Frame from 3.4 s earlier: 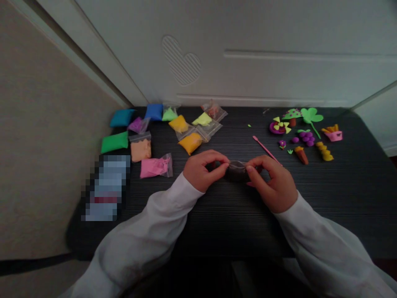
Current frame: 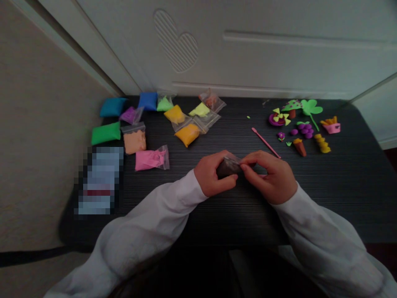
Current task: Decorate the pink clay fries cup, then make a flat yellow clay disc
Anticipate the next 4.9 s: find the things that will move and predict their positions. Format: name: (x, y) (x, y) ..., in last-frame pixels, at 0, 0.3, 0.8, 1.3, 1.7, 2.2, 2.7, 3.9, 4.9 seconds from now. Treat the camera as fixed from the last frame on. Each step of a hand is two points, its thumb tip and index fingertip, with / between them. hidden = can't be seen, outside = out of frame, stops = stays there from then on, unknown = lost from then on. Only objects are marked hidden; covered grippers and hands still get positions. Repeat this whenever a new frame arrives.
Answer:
right hand: (245, 169)/(240, 168) (245, 169)/(241, 168) (243, 173)/(239, 170) (242, 174)/(240, 172) (243, 172)/(239, 168) (243, 172)/(239, 170) (245, 167)/(240, 166) (244, 166)/(241, 158) (244, 167)/(238, 163)

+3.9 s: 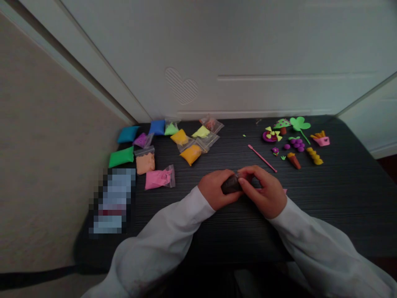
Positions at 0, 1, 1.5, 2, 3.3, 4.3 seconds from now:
bag of black clay: (231, 184) (231, 186) (230, 185) (229, 183) (227, 171) (227, 175)
left hand: (243, 194)/(237, 179) (241, 194)/(236, 181) (238, 193)/(235, 180) (234, 189)/(233, 177) (234, 181)/(230, 166) (236, 185)/(232, 168)

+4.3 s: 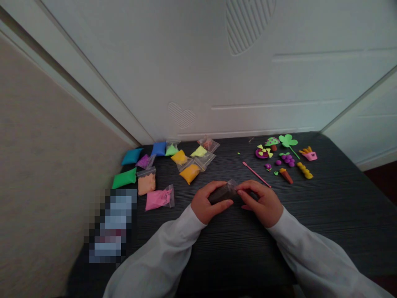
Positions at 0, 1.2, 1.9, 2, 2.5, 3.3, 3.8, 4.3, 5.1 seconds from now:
bag of black clay: (224, 193) (229, 192) (230, 192) (231, 192) (232, 193) (232, 188) (232, 188) (233, 191) (229, 193)
left hand: (232, 203)/(228, 186) (228, 195)/(227, 194) (218, 186)/(221, 189) (218, 186)/(219, 191) (220, 188)/(217, 200) (217, 185)/(217, 183) (215, 189)/(217, 187) (216, 193)/(219, 194) (229, 201)/(229, 193)
right hand: (241, 193)/(236, 191) (244, 191)/(241, 188) (244, 190)/(241, 189) (245, 189)/(241, 188) (245, 188)/(240, 187) (248, 185)/(244, 184) (249, 186)/(244, 185) (249, 187)/(245, 185) (246, 192)/(242, 190)

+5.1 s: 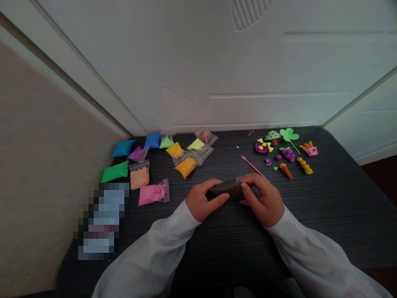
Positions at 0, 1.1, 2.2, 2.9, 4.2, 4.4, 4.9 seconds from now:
bag of black clay: (227, 189) (223, 192) (223, 193) (226, 189) (216, 178) (216, 175) (213, 174)
left hand: (227, 197)/(227, 189) (227, 196)/(228, 192) (230, 200)/(227, 188) (228, 197)/(226, 187) (217, 186)/(214, 173) (216, 183)/(212, 171) (214, 182)/(210, 170)
right hand: (244, 187)/(241, 186) (238, 195)/(233, 193) (241, 193)/(235, 191) (245, 189)/(240, 185) (269, 181)/(264, 171) (278, 189)/(274, 180) (278, 190)/(273, 183)

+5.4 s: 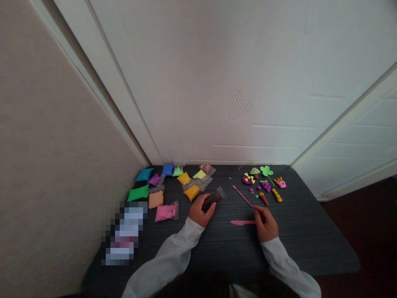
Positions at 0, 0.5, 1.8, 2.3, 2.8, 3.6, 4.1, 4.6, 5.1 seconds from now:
bag of black clay: (213, 199) (212, 198) (171, 190) (169, 185) stops
bag of pink clay: (166, 212) (166, 212) (166, 212) (167, 213) (169, 212) (175, 198) (169, 199) stops
left hand: (213, 204)/(211, 195) (214, 204)/(211, 195) (174, 192)/(166, 189) (168, 216)/(163, 203) (167, 220)/(168, 212) (179, 201)/(168, 191) (197, 183)/(187, 176) (210, 166)/(201, 166) (207, 162)/(204, 159)

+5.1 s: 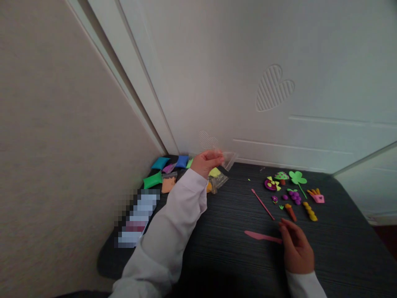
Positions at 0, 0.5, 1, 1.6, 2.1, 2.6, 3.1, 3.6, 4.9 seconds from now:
bag of brown clay: (224, 159) (234, 180) (228, 178) (210, 158) (212, 162) stops
pink clay fries cup: (318, 197) (318, 197) (318, 197) (318, 197) (318, 197) (318, 197) (318, 197) (319, 196) (310, 221)
left hand: (225, 158)/(221, 154) (226, 179)/(230, 177) (224, 178)/(224, 176) (210, 155)/(209, 160) (224, 179)/(218, 174) (224, 189)/(222, 179) (221, 186)/(220, 180) stops
right hand: (281, 228)/(282, 220) (282, 228)/(282, 220) (282, 228)/(282, 220) (282, 229)/(282, 220) (282, 229)/(281, 220) (283, 229)/(281, 220) (289, 227)/(288, 219) (314, 200)/(324, 199) (297, 234)/(318, 225)

